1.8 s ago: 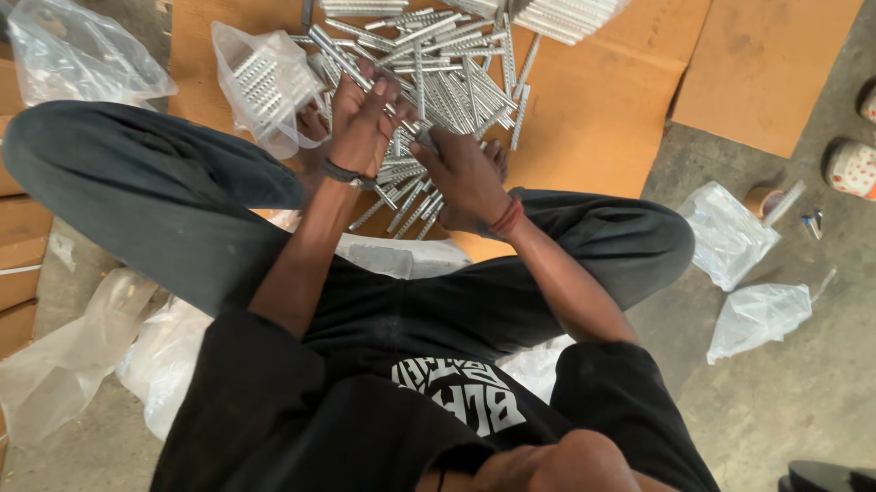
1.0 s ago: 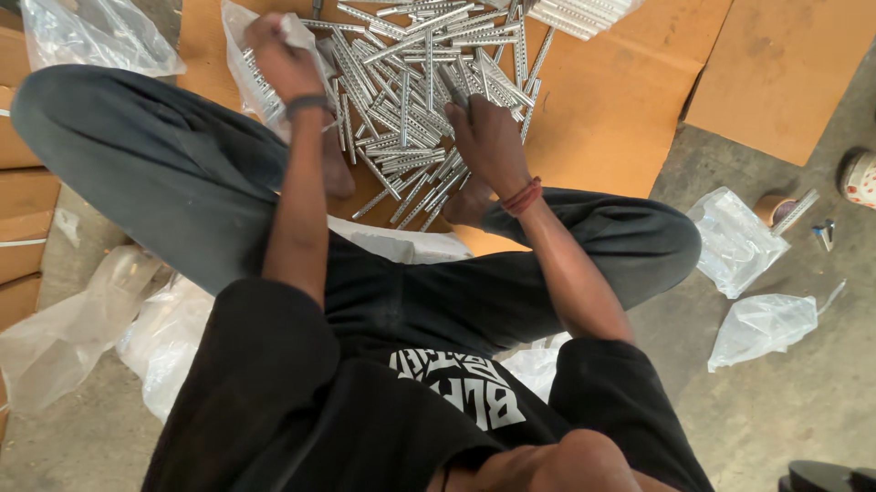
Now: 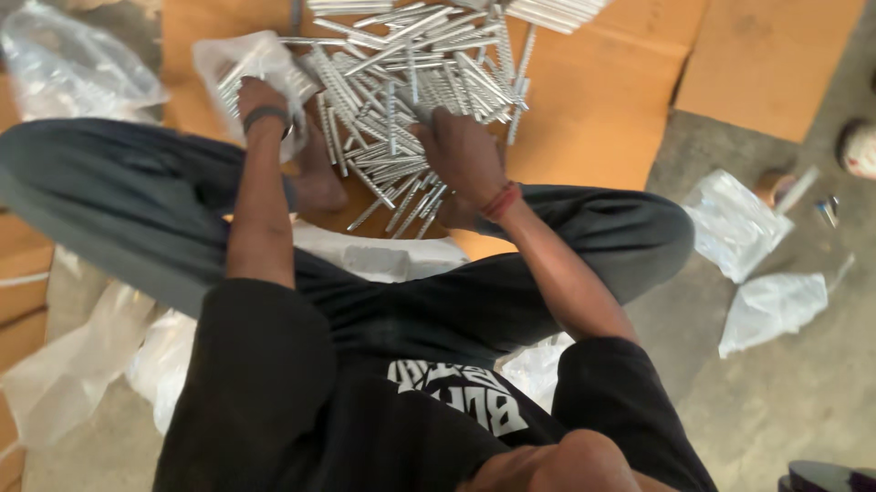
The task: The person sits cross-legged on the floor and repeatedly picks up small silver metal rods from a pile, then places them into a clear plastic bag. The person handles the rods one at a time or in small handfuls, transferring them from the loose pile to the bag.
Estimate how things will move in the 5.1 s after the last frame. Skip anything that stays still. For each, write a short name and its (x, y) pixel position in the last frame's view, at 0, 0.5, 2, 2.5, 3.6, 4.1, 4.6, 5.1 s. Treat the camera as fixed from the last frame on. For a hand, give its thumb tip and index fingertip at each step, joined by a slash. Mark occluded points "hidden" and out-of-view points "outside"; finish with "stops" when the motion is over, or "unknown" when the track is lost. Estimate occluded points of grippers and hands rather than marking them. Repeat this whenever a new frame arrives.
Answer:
small metal hand tool: (422, 113) (159, 133) (154, 69) (184, 43) (105, 55) outside (161, 78) (322, 54)
open clear plastic bag of rods: (252, 82) outside (93, 87) (110, 69) stops
silver metal rod: hidden hidden hidden hidden outside outside (144, 57) hidden
left hand: (274, 77)/(267, 74) outside (25, 93)/(1, 95) (117, 84)/(102, 74) outside outside (166, 40)/(145, 51) (312, 88)/(314, 48)
right hand: (415, 122)/(437, 129) (148, 149)/(202, 169) (153, 88)/(176, 129) (184, 71)/(203, 107) (83, 61)/(130, 92) (47, 20)/(99, 53) (157, 92)/(182, 116) (336, 77)/(364, 62)

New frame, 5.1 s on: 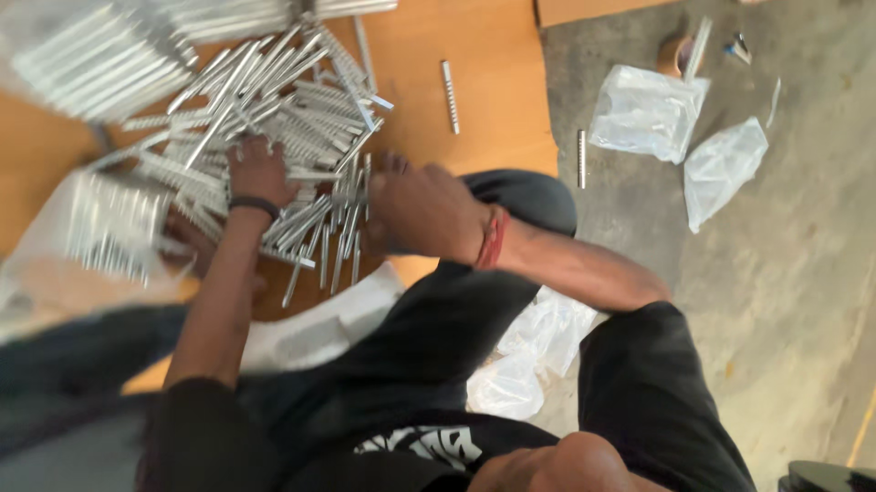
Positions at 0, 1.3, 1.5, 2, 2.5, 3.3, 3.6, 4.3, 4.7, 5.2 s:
small metal hand tool: (356, 200) (412, 185) (445, 167) (404, 177) (314, 178) (334, 190) (256, 233) (257, 230) (251, 216) (277, 214)
open clear plastic bag of rods: (99, 239) (99, 239) (99, 239) (99, 239) (144, 213) (122, 222) (82, 304) stops
silver metal rod: hidden hidden hidden hidden hidden hidden (89, 209) (119, 209) (169, 207) hidden
right hand: (376, 212)/(391, 187) (457, 203)/(481, 199) (483, 184)/(492, 181) (429, 184)/(443, 169) (320, 193)/(348, 178) (339, 202)/(364, 184) (266, 256)/(303, 240) (270, 250)/(300, 253) (275, 234)/(299, 234) (292, 222)/(317, 217)

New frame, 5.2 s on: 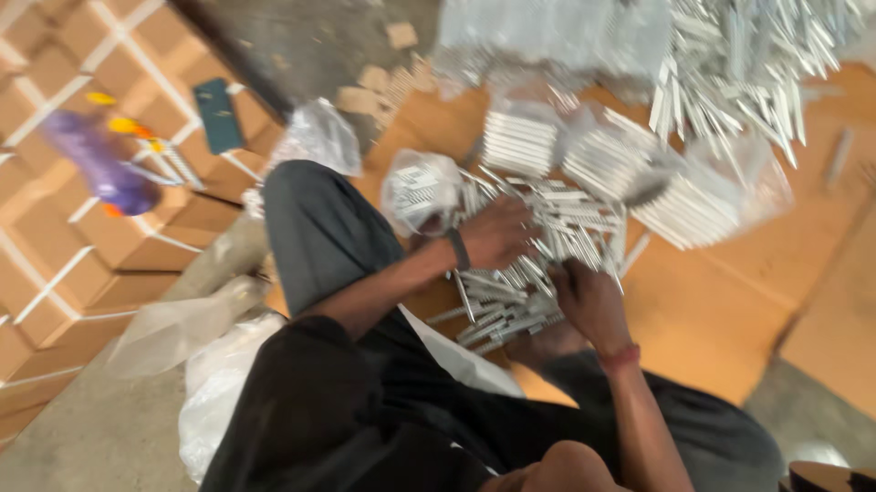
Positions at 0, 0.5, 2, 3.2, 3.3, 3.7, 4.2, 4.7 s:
small metal hand tool: (550, 258) (588, 248) (532, 286) (540, 290) (536, 284) (584, 261) (570, 272) (550, 272)
open clear plastic bag of rods: (420, 191) (420, 191) (420, 191) (420, 191) (420, 191) (420, 191) (420, 207) (421, 210)
left hand: (516, 250)/(515, 244) (527, 252)/(528, 246) (487, 219)/(488, 211) (517, 274)/(523, 262) (518, 271)/(526, 264) (509, 255)/(509, 248) (430, 200)/(426, 189) (424, 218)/(417, 208)
right hand: (557, 269)/(563, 281) (584, 260)/(600, 275) (530, 296)/(544, 310) (539, 294)/(543, 307) (533, 289)/(538, 307) (584, 272)/(575, 296) (576, 278)/(567, 301) (556, 283)/(552, 306)

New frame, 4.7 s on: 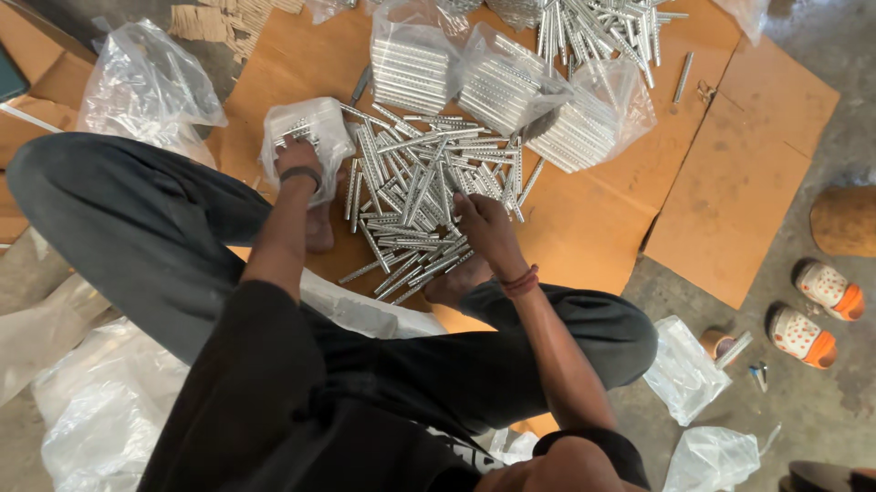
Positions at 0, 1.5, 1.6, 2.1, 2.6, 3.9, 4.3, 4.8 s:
small metal hand tool: (453, 186) (429, 227) (428, 228) (463, 211) (449, 211) (418, 245) (444, 236) (448, 237)
silver metal rod: hidden hidden hidden hidden hidden (389, 179) (432, 182) hidden
left hand: (313, 151)/(302, 141) (410, 171)/(413, 184) (408, 164)/(414, 176) (341, 141)/(326, 123) (298, 150)/(287, 149) (374, 165)/(390, 180) (424, 164)/(432, 176) (433, 119)/(447, 134)
right hand: (459, 196)/(459, 220) (430, 233)/(429, 252) (428, 241)/(429, 261) (466, 208)/(454, 225) (450, 212)/(441, 231) (414, 236)/(417, 252) (443, 234)/(436, 255) (459, 232)/(441, 252)

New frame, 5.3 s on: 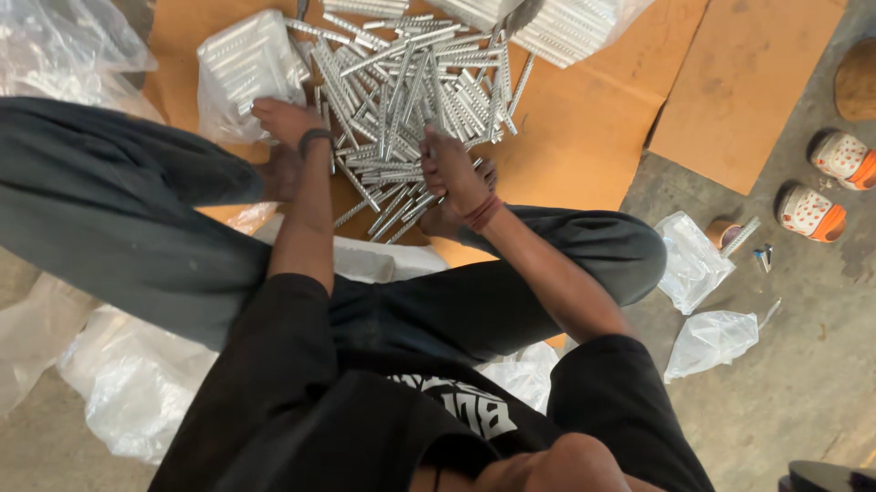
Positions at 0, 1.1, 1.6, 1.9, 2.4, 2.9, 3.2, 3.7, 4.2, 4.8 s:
small metal hand tool: (430, 130) (425, 152) (443, 135) (434, 150) (465, 125) (451, 137) (445, 137) (419, 165) (419, 153) (418, 156)
silver metal rod: hidden (356, 104) (384, 102) (379, 119) hidden hidden hidden hidden hidden hidden
silver metal rod: hidden hidden hidden hidden hidden hidden hidden (316, 95) (318, 89) (336, 96)
left hand: (292, 102)/(253, 97) (338, 81)/(357, 91) (403, 112)/(388, 107) (399, 131)/(395, 126) (386, 135)/(388, 121) (246, 88)/(227, 72) (266, 98)/(242, 98) (338, 102)/(327, 89) (313, 73)/(328, 71) (309, 66)/(330, 83)
right hand: (431, 130)/(428, 153) (422, 164)/(436, 179) (433, 143)/(449, 151) (430, 162)/(445, 169) (463, 146)/(483, 161) (449, 150)/(471, 161) (441, 149)/(465, 160) (413, 176)/(435, 184) (418, 170)/(439, 177) (415, 168)/(439, 175)

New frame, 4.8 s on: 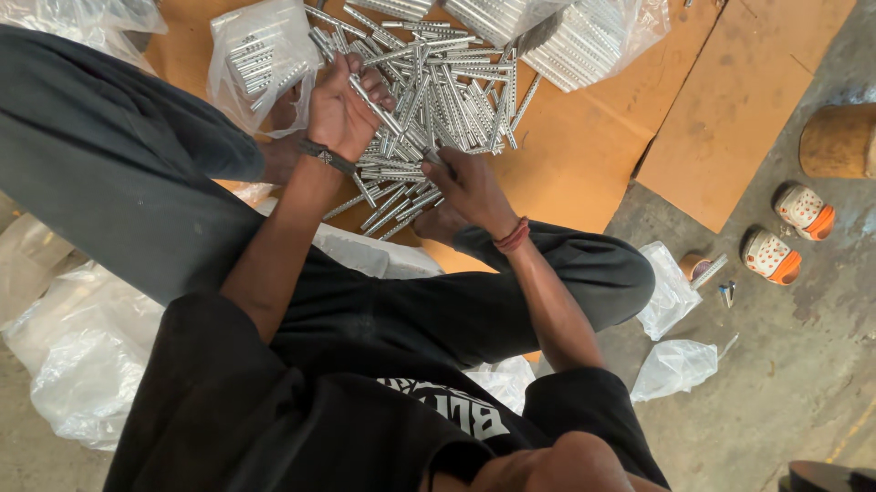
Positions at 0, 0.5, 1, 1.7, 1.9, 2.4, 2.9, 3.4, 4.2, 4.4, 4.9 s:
small metal hand tool: (430, 153) (407, 166) (449, 140) (423, 149) (419, 160) (418, 165) (411, 170) (459, 146) (436, 136) (418, 151) (437, 142)
open clear plastic bag of rods: (263, 63) (263, 63) (263, 63) (266, 64) (266, 70) (266, 70) (266, 70) (266, 70) (278, 58) (280, 69) (280, 69)
silver metal rod: (356, 85) (372, 107) hidden hidden hidden hidden hidden hidden hidden hidden hidden
silver metal rod: hidden hidden hidden hidden (344, 87) (387, 104) (390, 115) hidden hidden hidden hidden
silver metal rod: hidden hidden hidden hidden hidden hidden hidden hidden hidden (329, 80) (379, 101)
left hand: (334, 53)/(352, 71) (331, 63)/(361, 87) (269, 48)/(252, 32) (306, 77)/(281, 72) (328, 67)/(348, 79) (382, 93)/(390, 103) (372, 86)/(386, 100) (313, 69)/(304, 42) (311, 88)/(319, 86) (351, 90)/(352, 81) (395, 108)/(383, 105)
right hand: (426, 165)/(447, 175) (415, 192)/(412, 195) (443, 152)/(450, 172) (418, 163)/(437, 179) (413, 171)/(435, 187) (419, 182)/(420, 188) (416, 188)/(412, 201) (462, 137)/(453, 163) (437, 146)/(432, 172) (415, 165)/(424, 178) (432, 157)/(441, 174)

